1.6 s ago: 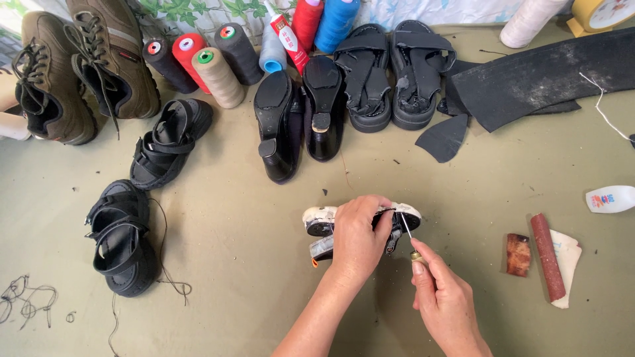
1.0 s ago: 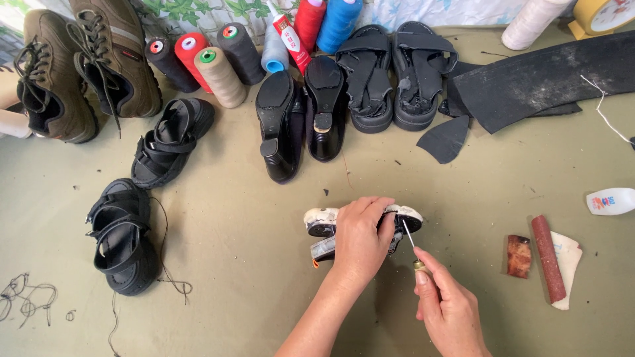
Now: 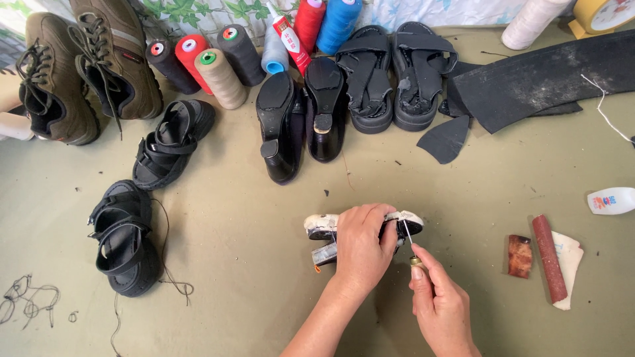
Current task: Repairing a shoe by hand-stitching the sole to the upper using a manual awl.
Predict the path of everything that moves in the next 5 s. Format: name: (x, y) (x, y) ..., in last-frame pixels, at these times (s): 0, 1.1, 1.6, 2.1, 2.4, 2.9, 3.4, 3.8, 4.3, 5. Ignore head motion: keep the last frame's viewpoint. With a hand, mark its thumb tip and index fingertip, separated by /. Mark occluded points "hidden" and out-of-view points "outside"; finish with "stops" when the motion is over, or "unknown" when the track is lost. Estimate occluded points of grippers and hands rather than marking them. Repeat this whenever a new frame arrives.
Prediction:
left hand: (388, 220)/(394, 214) (387, 234)/(392, 224) (389, 228)/(393, 220) (388, 226)/(392, 218) (389, 223)/(391, 215) (388, 224)/(391, 216) (389, 233)/(396, 225) (398, 238)/(396, 223) (395, 230)/(394, 219) (394, 229)/(393, 218)
right hand: (418, 274)/(414, 250) (414, 281)/(410, 255) (422, 279)/(413, 253) (415, 277)/(412, 252) (410, 269)/(413, 246) (412, 264)/(408, 241) (412, 258)/(406, 233) (416, 260)/(408, 232) stops

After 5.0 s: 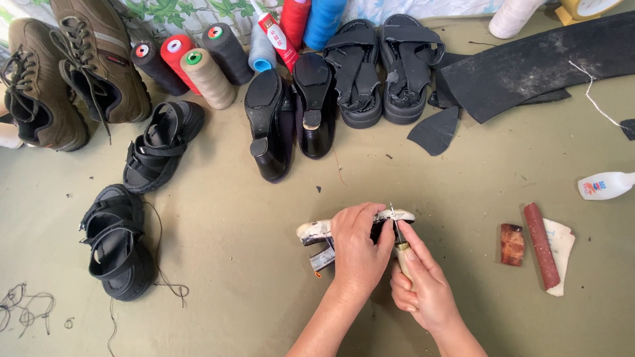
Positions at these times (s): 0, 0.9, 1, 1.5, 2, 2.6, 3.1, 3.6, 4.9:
left hand: (386, 221)/(384, 210) (387, 220)/(385, 208) (387, 219)/(385, 208) (384, 218)/(383, 200) (373, 215)/(379, 213) (375, 208)/(378, 218) (379, 191)/(389, 202) (377, 205)/(384, 215) (377, 205)/(382, 208)
right hand: (408, 253)/(402, 222) (396, 260)/(403, 227) (395, 258)/(400, 227) (398, 253)/(399, 221) (396, 252)/(397, 221) (396, 254)/(397, 224) (396, 256)/(397, 226) (395, 254)/(395, 224) (396, 249)/(393, 225)

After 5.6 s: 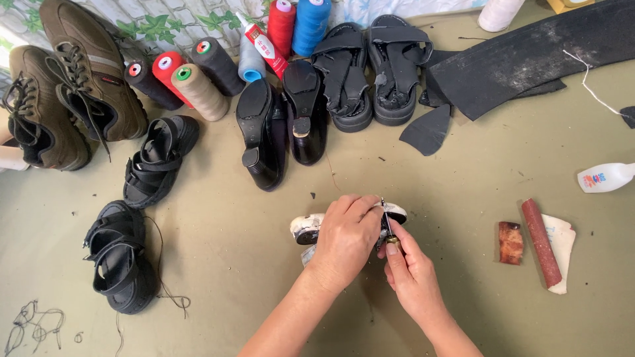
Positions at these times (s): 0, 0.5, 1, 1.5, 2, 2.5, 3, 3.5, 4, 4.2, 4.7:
wooden-handled stitching awl: (392, 240) (394, 241) (394, 242) (393, 246) (393, 248) (394, 251) (396, 252) (403, 251) (401, 255) stops
right hand: (391, 247)/(389, 221) (395, 243)/(390, 214) (395, 245)/(392, 218) (393, 251)/(391, 219) (396, 252)/(396, 220) (396, 252)/(393, 221) (396, 253)/(391, 228) (404, 259)/(399, 235) (402, 264)/(396, 239) stops

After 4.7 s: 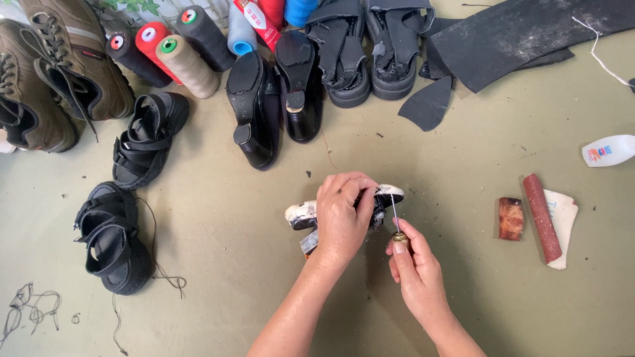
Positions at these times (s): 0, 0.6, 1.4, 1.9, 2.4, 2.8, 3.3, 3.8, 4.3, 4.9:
left hand: (369, 186)/(374, 186) (363, 182)/(368, 185) (376, 177)/(384, 182) (381, 182)/(392, 195) (378, 181)/(386, 164) (373, 208)/(368, 183) (369, 202)/(372, 190) stops
right hand: (399, 247)/(393, 222) (398, 244)/(393, 220) (394, 246)/(389, 224) (392, 246)/(388, 224) (394, 246)/(389, 224) (393, 246)/(389, 224) (399, 254)/(398, 221) (396, 244)/(395, 212) (395, 241)/(394, 211) (388, 237)/(391, 210)

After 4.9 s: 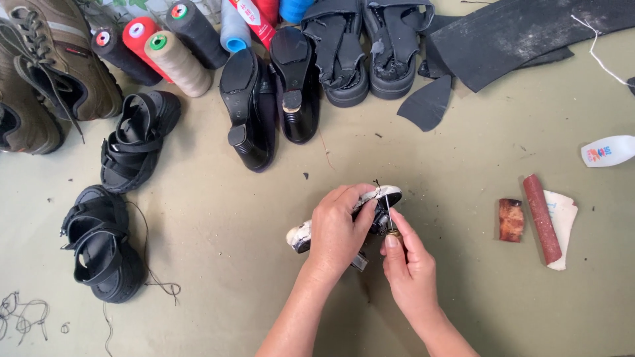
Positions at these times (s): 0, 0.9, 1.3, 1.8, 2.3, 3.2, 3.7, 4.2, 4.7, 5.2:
wooden-handled stitching awl: (393, 233) (400, 250) (405, 254) (396, 224) (391, 221) (390, 226) (396, 227) (392, 223) (394, 226) (391, 220)
left hand: (369, 201)/(372, 192) (376, 213)/(383, 206) (376, 214)/(384, 207) (364, 190)/(372, 180) (364, 186)/(371, 177) (364, 189)/(370, 180) (362, 187)/(365, 178) (363, 188)/(366, 180) (368, 193)/(370, 186) (366, 192)/(371, 184)
right hand: (390, 241)/(392, 213) (398, 260)/(399, 231) (403, 262)/(401, 230) (395, 224)/(390, 193) (392, 223)/(387, 193) (391, 234)/(392, 200) (396, 234)/(394, 201) (392, 232)/(391, 198) (398, 227)/(389, 198) (389, 227)/(389, 197)

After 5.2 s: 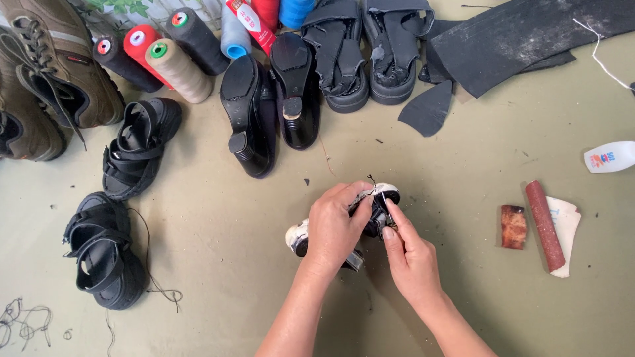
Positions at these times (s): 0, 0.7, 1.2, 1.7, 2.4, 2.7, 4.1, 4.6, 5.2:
right hand: (389, 234)/(389, 204) (388, 231)/(387, 201) (386, 229)/(386, 206) (393, 230)/(387, 199) (401, 233)/(386, 203) (394, 241)/(393, 206) (388, 227)/(387, 199) (387, 226)/(388, 200) (392, 222)/(381, 219)

